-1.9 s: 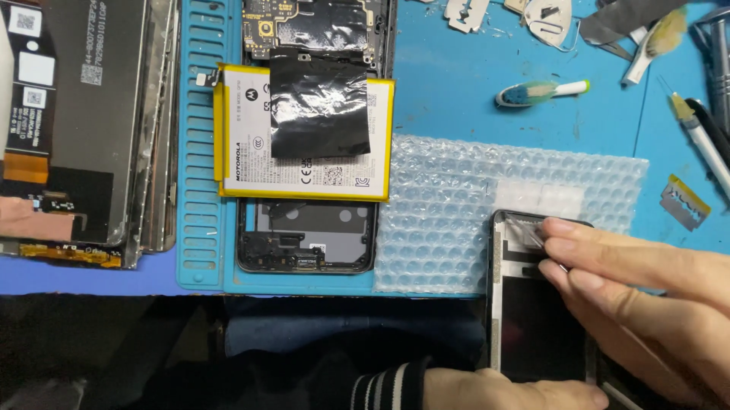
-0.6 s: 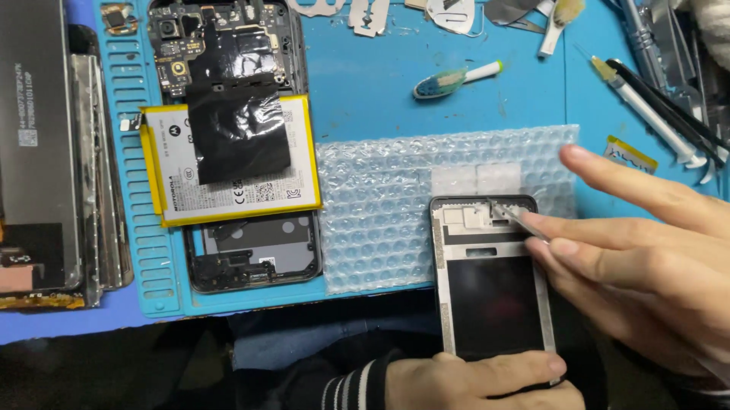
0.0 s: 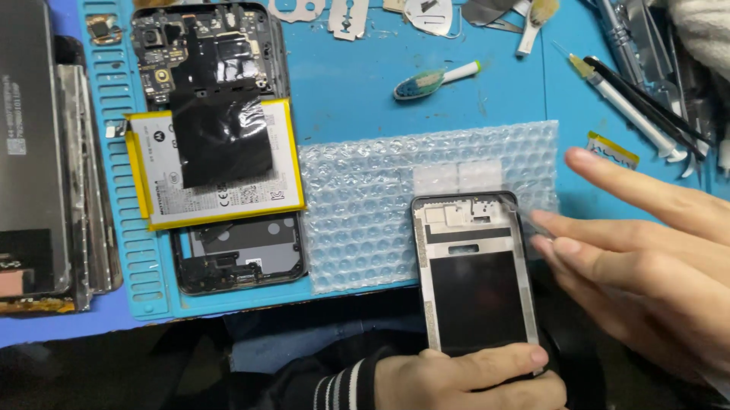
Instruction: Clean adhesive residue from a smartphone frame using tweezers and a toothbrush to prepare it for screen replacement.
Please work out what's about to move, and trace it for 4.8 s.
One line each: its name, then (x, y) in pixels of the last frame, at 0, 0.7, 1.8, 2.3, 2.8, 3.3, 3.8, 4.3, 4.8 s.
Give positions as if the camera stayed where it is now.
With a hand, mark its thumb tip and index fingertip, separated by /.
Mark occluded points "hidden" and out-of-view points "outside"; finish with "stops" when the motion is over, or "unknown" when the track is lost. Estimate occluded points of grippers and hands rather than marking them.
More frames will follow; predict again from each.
black and silver smartphone frame: (479, 305) (479, 302) (459, 310) (486, 247) (493, 235) (494, 235) (493, 237) (497, 240) (501, 245)
long silver metal tweezers: (605, 278) (614, 282) (554, 285) (551, 286) (542, 278) (540, 282) (562, 286) (584, 286) (594, 291)
left hand: (519, 374)/(546, 384) (514, 364)/(556, 380) (418, 354)/(438, 322) (470, 302)/(487, 278) (476, 300)/(486, 276) (473, 301)/(484, 273) (474, 303)/(486, 271) (481, 295)/(489, 276) (488, 303)/(499, 281)
right hand: (553, 270)/(566, 271) (548, 259)/(572, 259) (465, 244)/(473, 236) (465, 253)/(465, 228) (474, 251)/(484, 239) (472, 241)/(489, 248) (490, 253)/(497, 246) (518, 259)/(511, 243) (519, 254)/(507, 236)

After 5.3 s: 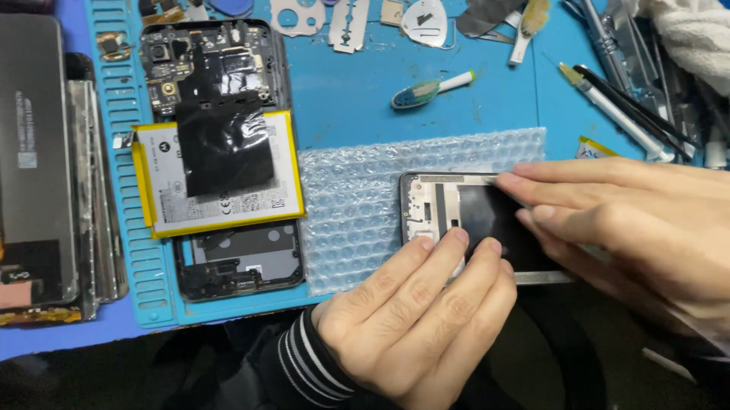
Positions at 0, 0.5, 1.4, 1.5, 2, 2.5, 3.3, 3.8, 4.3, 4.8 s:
black and silver smartphone frame: (506, 228) (516, 231) (516, 234) (517, 235) (517, 234) (518, 237) (441, 261) (424, 267) (415, 267) (409, 270)
long silver metal tweezers: (610, 271) (636, 273) (643, 276) (656, 271) (660, 271) (663, 275) (657, 285) (593, 280) (580, 280) (577, 280)
left hand: (492, 276)/(504, 262) (495, 275)/(508, 267) (491, 273)/(505, 270) (492, 274)/(508, 270) (491, 280)/(509, 272) (489, 278)/(507, 275) (402, 325)/(423, 303) (401, 319)/(418, 301) (409, 319)/(427, 291) (409, 332)/(428, 307)
right hand: (551, 241)/(542, 228) (573, 239)/(571, 226) (567, 243)/(576, 240) (597, 240)/(609, 237) (603, 244)/(611, 240) (594, 244)/(608, 238) (569, 252)/(600, 233) (526, 256)/(539, 242) (530, 270)/(523, 252) (525, 261)/(519, 239)

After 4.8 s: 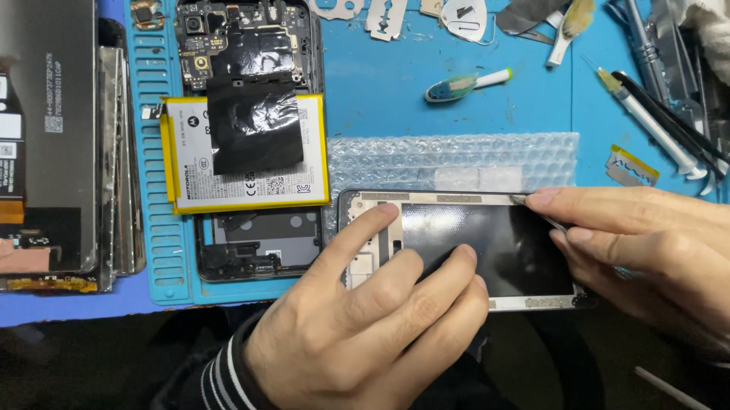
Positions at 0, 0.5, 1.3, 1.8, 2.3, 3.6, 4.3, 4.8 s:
black and silver smartphone frame: (467, 249) (466, 251) (470, 249) (470, 251) (466, 253) (547, 316) (545, 316) (541, 315)
long silver metal tweezers: (627, 276) (631, 278) (634, 276) (664, 288) (678, 338) (711, 326) (628, 321) (636, 318)
left hand: (464, 310)/(485, 287) (463, 309)/(481, 285) (460, 303)/(482, 284) (464, 303)/(486, 287) (462, 322)/(486, 291) (470, 350)/(497, 321) (548, 385)/(561, 380) (538, 377)/(552, 374)
right hand: (569, 254)/(571, 230) (570, 263)/(597, 244) (581, 259)/(581, 243) (597, 264)/(624, 250) (599, 262)/(643, 273) (619, 274)/(638, 262) (548, 265)/(554, 255) (554, 267)/(579, 266)

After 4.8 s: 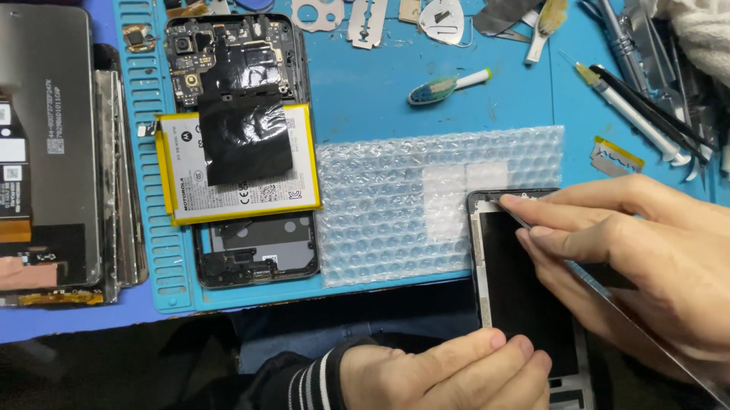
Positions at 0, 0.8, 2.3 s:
long silver metal tweezers: (616, 301) (710, 278) (631, 301)
left hand: (530, 366)/(542, 363) (540, 373)/(552, 371) (539, 385)/(558, 378)
right hand: (537, 258)/(558, 254) (629, 233)/(668, 217) (556, 252)/(561, 239)

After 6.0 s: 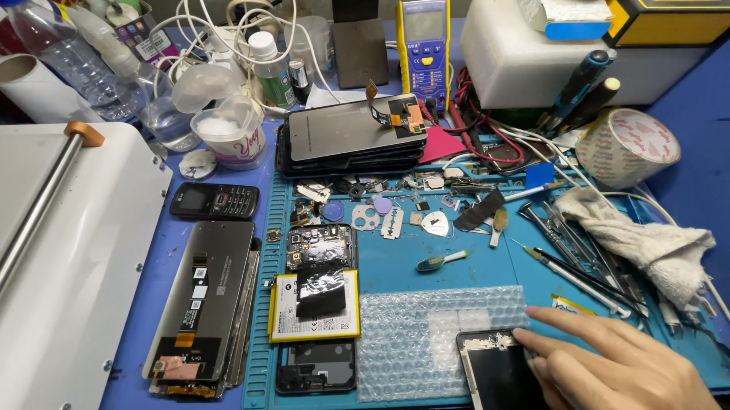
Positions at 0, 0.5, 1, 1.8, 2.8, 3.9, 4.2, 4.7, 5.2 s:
black and silver smartphone frame: hidden hidden outside outside (455, 387) outside outside stops
long silver metal tweezers: hidden hidden outside outside hidden (584, 280) stops
short white and green toothbrush: (441, 261) (441, 261) (441, 261) (441, 261) (441, 261) (528, 349) (514, 349) (480, 343) (508, 341)
right hand: (546, 372)/(549, 373) (559, 364)/(547, 353) (541, 362)/(537, 340) (611, 405)/(616, 386) (505, 300)/(485, 270) (541, 367)/(533, 351) (536, 363)/(515, 348) (500, 363)/(478, 344) (532, 347)/(512, 341)

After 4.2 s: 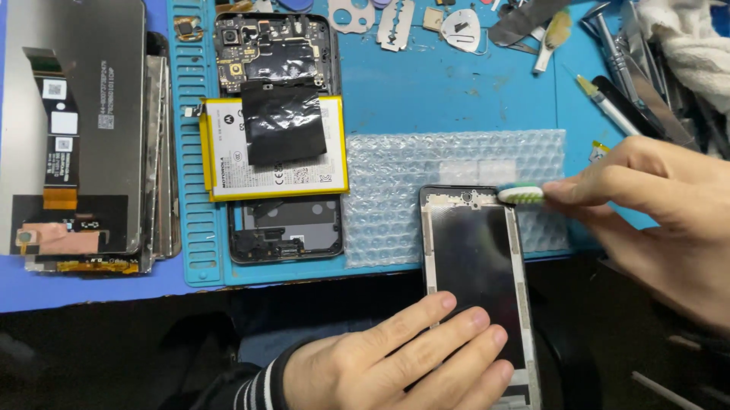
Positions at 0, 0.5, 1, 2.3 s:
black and silver smartphone frame: (477, 296) (472, 298) (469, 294) (561, 350)
short white and green toothbrush: (550, 194) (508, 187) (541, 183) (710, 184)
left hand: (478, 368)/(500, 360) (473, 359)/(488, 355) (472, 361)/(485, 351) outside/(533, 401)
right hand: (575, 211)/(557, 194) (530, 212)/(511, 190) (573, 191)/(554, 185) (705, 219)/(710, 178)

